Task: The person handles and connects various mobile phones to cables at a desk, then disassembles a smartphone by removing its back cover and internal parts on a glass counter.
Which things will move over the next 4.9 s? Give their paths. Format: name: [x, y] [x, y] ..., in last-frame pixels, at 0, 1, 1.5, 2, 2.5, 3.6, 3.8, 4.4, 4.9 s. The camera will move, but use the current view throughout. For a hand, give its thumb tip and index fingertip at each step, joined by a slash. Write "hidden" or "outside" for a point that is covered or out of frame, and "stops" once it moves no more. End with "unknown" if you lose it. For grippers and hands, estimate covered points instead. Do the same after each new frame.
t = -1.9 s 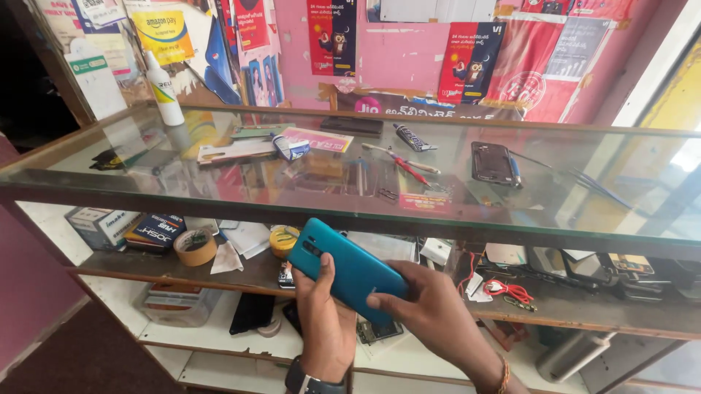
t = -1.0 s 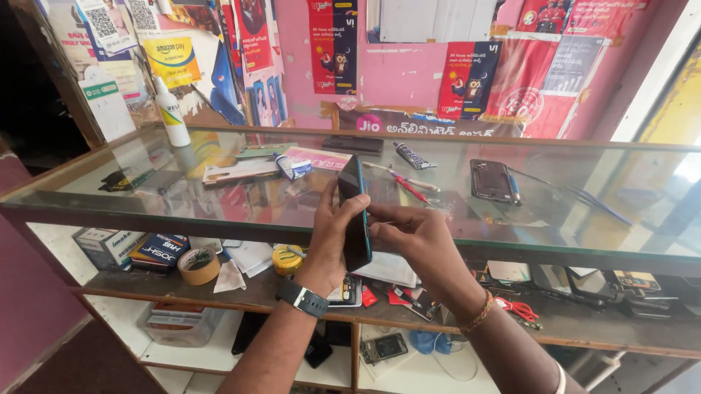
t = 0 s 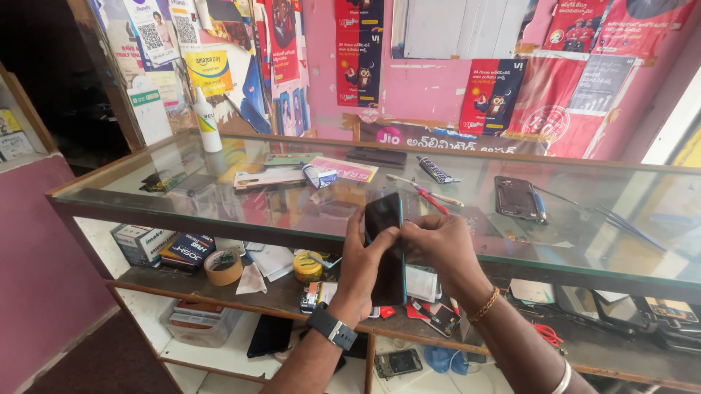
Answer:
black smartphone body: [386, 247] [376, 244] [381, 255] [386, 267] [394, 284] [375, 204] [372, 210] [370, 249] [376, 247]
teal phone back cover: [402, 247] [403, 242] hidden hidden hidden [392, 199] [386, 207] [390, 247] [394, 248]
left hand: [395, 231]/[379, 206] [392, 265]/[371, 192] [390, 285]/[383, 209] [390, 302]/[388, 221] [390, 317]/[397, 236] [393, 202]/[359, 173] [388, 207]/[365, 181] [391, 260]/[384, 200] [394, 260]/[367, 203]
right hand: [404, 227]/[398, 230] [421, 212]/[401, 217] [425, 236]/[408, 238] [428, 252]/[404, 252] [422, 259]/[402, 252] [408, 226]/[402, 217] [400, 235]/[392, 226] [398, 228]/[391, 205] [404, 225]/[399, 198]

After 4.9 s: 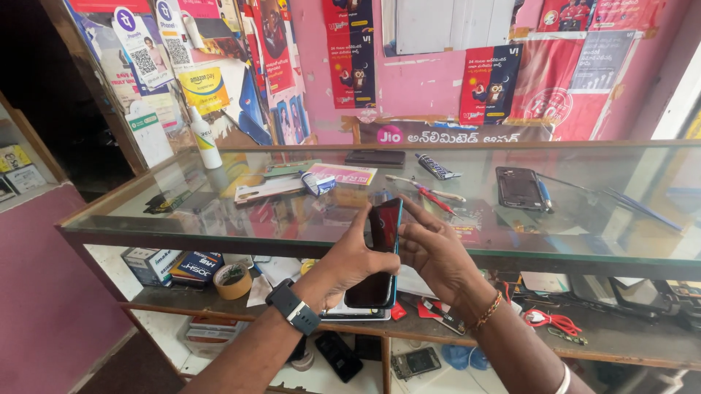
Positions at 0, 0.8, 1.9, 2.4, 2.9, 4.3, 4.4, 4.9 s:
black smartphone body: [377, 252] [372, 243] [374, 237] [376, 231] [371, 224] [341, 192] [333, 187] [315, 199]
teal phone back cover: [395, 252] [392, 242] [385, 241] [383, 240] [375, 232] [375, 226] [376, 224] [371, 213]
left hand: [395, 264]/[365, 208] [391, 251]/[368, 202] [379, 254]/[381, 195] [362, 256]/[398, 188] [357, 238]/[407, 200] [333, 185]/[355, 170] [323, 180]/[341, 161] [304, 198]/[311, 184]
right hand: [404, 228]/[398, 200] [403, 202]/[394, 200] [416, 193]/[406, 198] [420, 204]/[408, 203] [422, 194]/[419, 200] [413, 202]/[411, 208] stops

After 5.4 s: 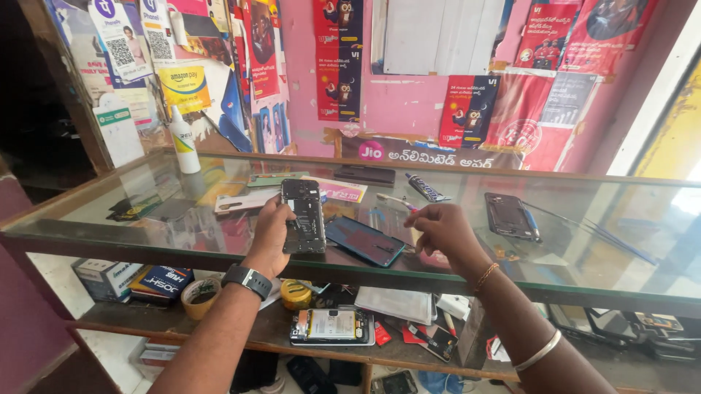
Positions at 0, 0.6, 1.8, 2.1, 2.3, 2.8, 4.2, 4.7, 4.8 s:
black smartphone body: [303, 216] [306, 216] [346, 222] [346, 224] [345, 225] [350, 223] [364, 215] stops
left hand: [292, 214]/[299, 195] [294, 211]/[298, 201] [332, 214]/[335, 214] [334, 214]/[336, 212] [332, 210]/[337, 210] [338, 211]/[344, 202] [339, 207]/[330, 171] [342, 212]/[333, 171] [343, 214]/[336, 171]
right hand: [414, 224]/[407, 226] [405, 233]/[409, 236] [393, 231]/[396, 230] [397, 233]/[399, 227] [396, 229]/[405, 233] [401, 217]/[397, 231] [404, 220]/[397, 223] [405, 223]/[396, 213] [407, 220]/[397, 212]

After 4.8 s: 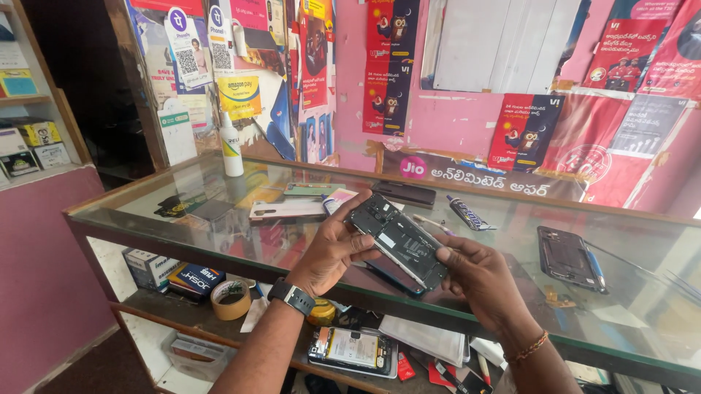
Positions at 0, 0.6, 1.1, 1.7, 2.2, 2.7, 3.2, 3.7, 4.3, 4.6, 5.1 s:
black smartphone body: [399, 242] [408, 247] [410, 242] [404, 234] [408, 242] [402, 237] [400, 233] [381, 240] [388, 226] stops
left hand: [372, 239]/[369, 192] [374, 242]/[375, 215] [375, 238]/[375, 227] [377, 227]/[367, 233] [373, 223]/[371, 235] [360, 217]/[357, 237] [363, 216]/[367, 217] [376, 228]/[376, 218] [375, 227]/[380, 212] [383, 235]/[383, 212] [382, 238]/[387, 222]
right hand: [442, 252]/[432, 241] [456, 243]/[440, 244] [461, 237]/[438, 247] [464, 237]/[443, 257] [450, 245]/[445, 265] [447, 251]/[436, 242] [437, 258]/[440, 248] [416, 269]/[412, 258] [422, 254]/[416, 241] [426, 255]/[416, 242] [440, 249]/[423, 245]

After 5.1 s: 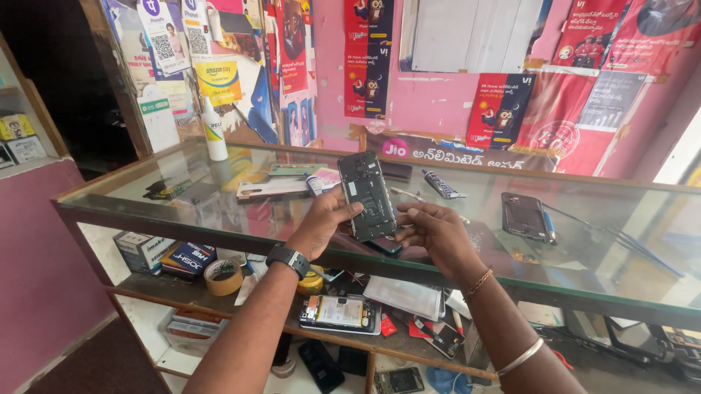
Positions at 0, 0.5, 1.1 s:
right hand: [413, 212]/[399, 210] [400, 224]/[394, 220] [373, 241]/[392, 205]

